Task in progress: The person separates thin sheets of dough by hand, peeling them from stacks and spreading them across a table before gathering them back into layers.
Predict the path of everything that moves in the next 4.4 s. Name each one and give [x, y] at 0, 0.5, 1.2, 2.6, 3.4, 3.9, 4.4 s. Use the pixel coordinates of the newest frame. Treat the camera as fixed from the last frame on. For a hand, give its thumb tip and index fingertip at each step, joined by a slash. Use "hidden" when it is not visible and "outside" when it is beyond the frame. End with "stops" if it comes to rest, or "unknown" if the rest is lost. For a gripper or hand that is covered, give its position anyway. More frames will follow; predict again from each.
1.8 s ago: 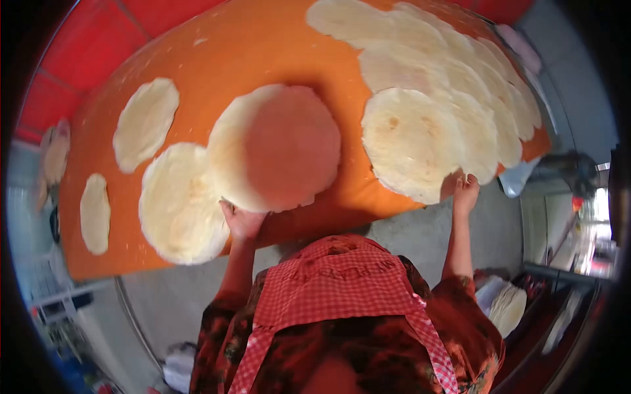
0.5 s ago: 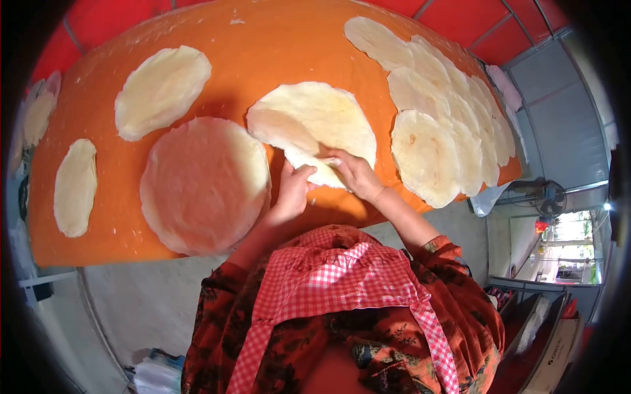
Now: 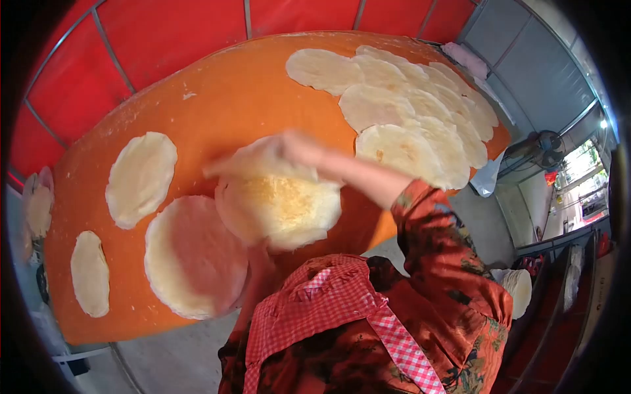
thin stack of round dough sheets: [279, 202] [276, 195] [246, 121] [323, 161] [314, 163] stops
wide stack of round dough sheets: [196, 257] [196, 257] [196, 257] [196, 257] [196, 257] [196, 259] [193, 231]
thin round dough sheet: [264, 163] [340, 107] [335, 102] stops
left hand: [274, 244]/[274, 235] [247, 235]/[259, 222] [279, 239]/[274, 227] [278, 240]/[275, 233] [176, 310]/[173, 308] [186, 318]/[182, 317] [185, 295]/[180, 286]
right hand: [286, 157]/[276, 155] [375, 107]/[376, 103] [248, 89]/[246, 86] [371, 168]/[371, 166] [278, 233]/[277, 227] [229, 245]/[227, 243] [181, 184]/[176, 180]

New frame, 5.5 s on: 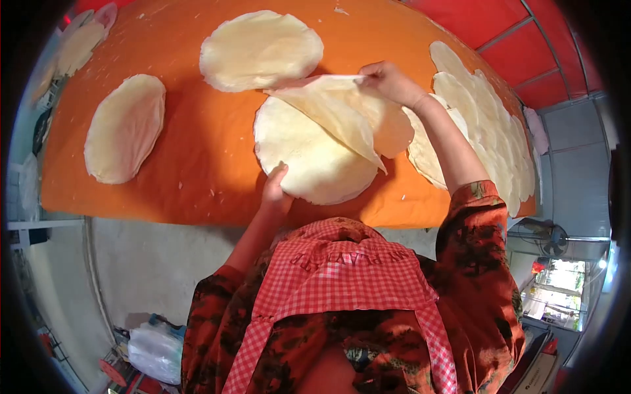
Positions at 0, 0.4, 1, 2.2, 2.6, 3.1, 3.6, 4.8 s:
wide stack of round dough sheets: [315, 150] [317, 141] [313, 147] [321, 133] [323, 140] [333, 143] [327, 138] [327, 135]
thin round dough sheet: hidden hidden hidden hidden [322, 115] [342, 112] [422, 21] [428, 54]
left hand: [282, 164]/[289, 157] [295, 176]/[295, 164] [289, 185]/[292, 164] [296, 173]/[294, 161] [297, 173]/[289, 160] [304, 175]/[303, 162] [304, 172]/[295, 162] [294, 161]/[299, 149]
right hand: [361, 87]/[359, 90] [318, 151]/[313, 152] [339, 130]/[336, 125] [296, 170]/[299, 153] [337, 117]/[334, 114] [364, 60]/[352, 57] [477, 41]/[476, 43] [305, 175]/[309, 146]

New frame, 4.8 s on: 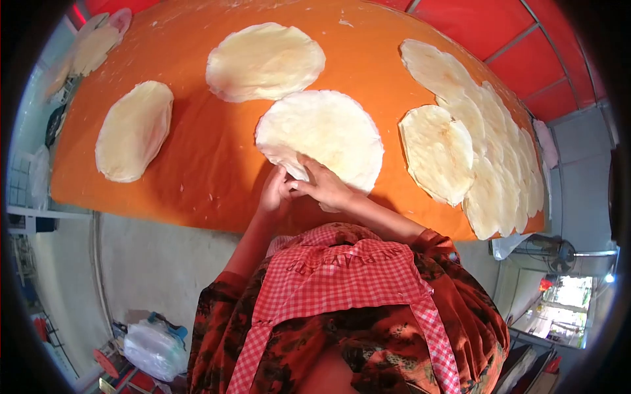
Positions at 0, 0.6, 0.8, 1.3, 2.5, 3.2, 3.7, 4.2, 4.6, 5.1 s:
wide stack of round dough sheets: [319, 146] [325, 153] [321, 153] [316, 157] [398, 55] [428, 91] [423, 96] [423, 96] hidden hidden
wrinkled stack of round dough sheets: [265, 61] [265, 61] [265, 61] [265, 61] [265, 61] [265, 61] [265, 61] [263, 61] [265, 28] [233, 134]
left hand: [286, 170]/[293, 159] [284, 176]/[285, 171] [283, 176]/[285, 173] [274, 173]/[279, 170] [264, 151]/[264, 149] [264, 152]/[263, 149] [265, 150]/[264, 146] [227, 168]/[225, 165] [190, 148]/[191, 144] [168, 150]/[194, 138]
right hand: [297, 184]/[303, 156] [343, 126]/[340, 124] [419, 62]/[417, 64] [318, 139]/[316, 131] [459, 59]/[455, 59] [466, 99]/[466, 98] [349, 112]/[349, 108] [283, 76]/[281, 80] outside [195, 176]/[204, 149]

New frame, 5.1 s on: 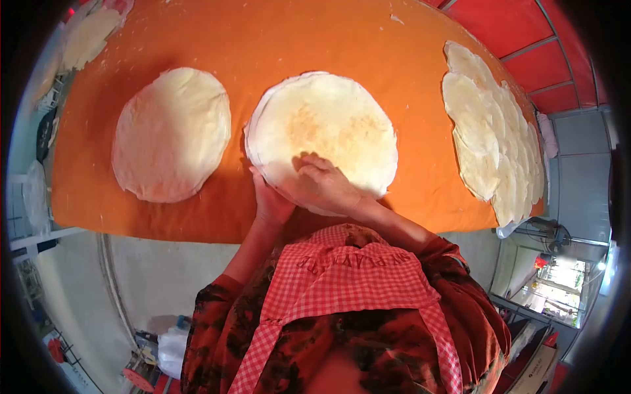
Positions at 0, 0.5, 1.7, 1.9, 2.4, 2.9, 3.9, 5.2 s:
thin round dough sheet: hidden hidden [404, 73] [336, 108] hidden hidden hidden [507, 155]
left hand: [253, 165]/[289, 150] [272, 169]/[289, 156] [276, 175]/[284, 165] [259, 174]/[273, 162] [271, 179]/[274, 165] [289, 181]/[290, 173] [284, 172]/[280, 162] [273, 187]/[279, 172]
right hand: [298, 196]/[301, 163] [297, 193]/[307, 162] [438, 55]/[433, 54] [342, 135]/[338, 134] [285, 188]/[289, 164] [329, 138]/[331, 140] [318, 196]/[321, 184] [518, 193]/[519, 188]

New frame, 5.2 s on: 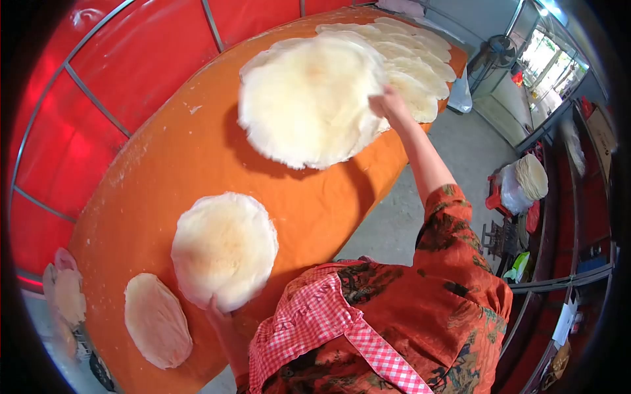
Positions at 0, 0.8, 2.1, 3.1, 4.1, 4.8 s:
wrinkled stack of round dough sheets: [225, 251] [226, 250] [209, 257] [217, 257] stops
thin round dough sheet: [312, 101] [359, 115] [372, 129] stops
thin round dough sheet: hidden hidden hidden [152, 172] [218, 243] [217, 244]
left hand: [223, 305]/[213, 295] [224, 299]/[210, 292] [213, 292]/[213, 290] [214, 294]/[218, 290] [205, 298]/[208, 287] [213, 293]/[209, 286]
right hand: [371, 100]/[368, 94] [366, 152]/[362, 138] [217, 304]/[208, 286] [139, 135]/[139, 129] [221, 278]/[211, 258] [205, 280]/[204, 262]

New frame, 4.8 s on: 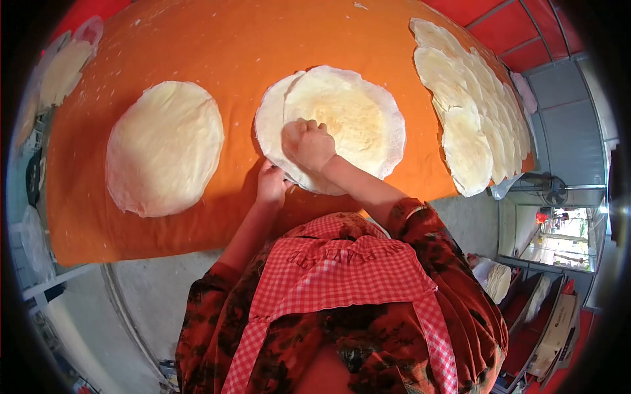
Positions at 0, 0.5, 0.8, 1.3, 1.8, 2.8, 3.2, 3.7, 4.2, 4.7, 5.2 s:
wrinkled stack of round dough sheets: [327, 130] [326, 130] [320, 132] [321, 131] [322, 133] [327, 138] [320, 135] [313, 138] [319, 135] [329, 129] [314, 136]
thin round dough sheet: [344, 123] [339, 122] [328, 129] [325, 128] [326, 129] [393, 120] [402, 8] [380, 33] [407, 31] [412, 30] [395, 27]
left hand: [286, 162]/[285, 151] [281, 159]/[283, 152] [282, 159]/[284, 151] [278, 159]/[282, 153] [286, 157]/[286, 158] [283, 157]/[284, 155] [274, 163]/[273, 158] [278, 163]/[273, 160] [282, 160]/[280, 158] [288, 155]/[288, 157] [279, 162]/[279, 164]
right hand: [293, 143]/[305, 126] [334, 128]/[327, 119] [301, 157]/[298, 143] [294, 151]/[297, 143] [291, 152]/[296, 138] [367, 110]/[359, 105] [452, 22]/[446, 21] [405, 21]/[404, 17] [437, 50]/[442, 50] [409, 71]/[409, 70] [402, 35]/[403, 32]

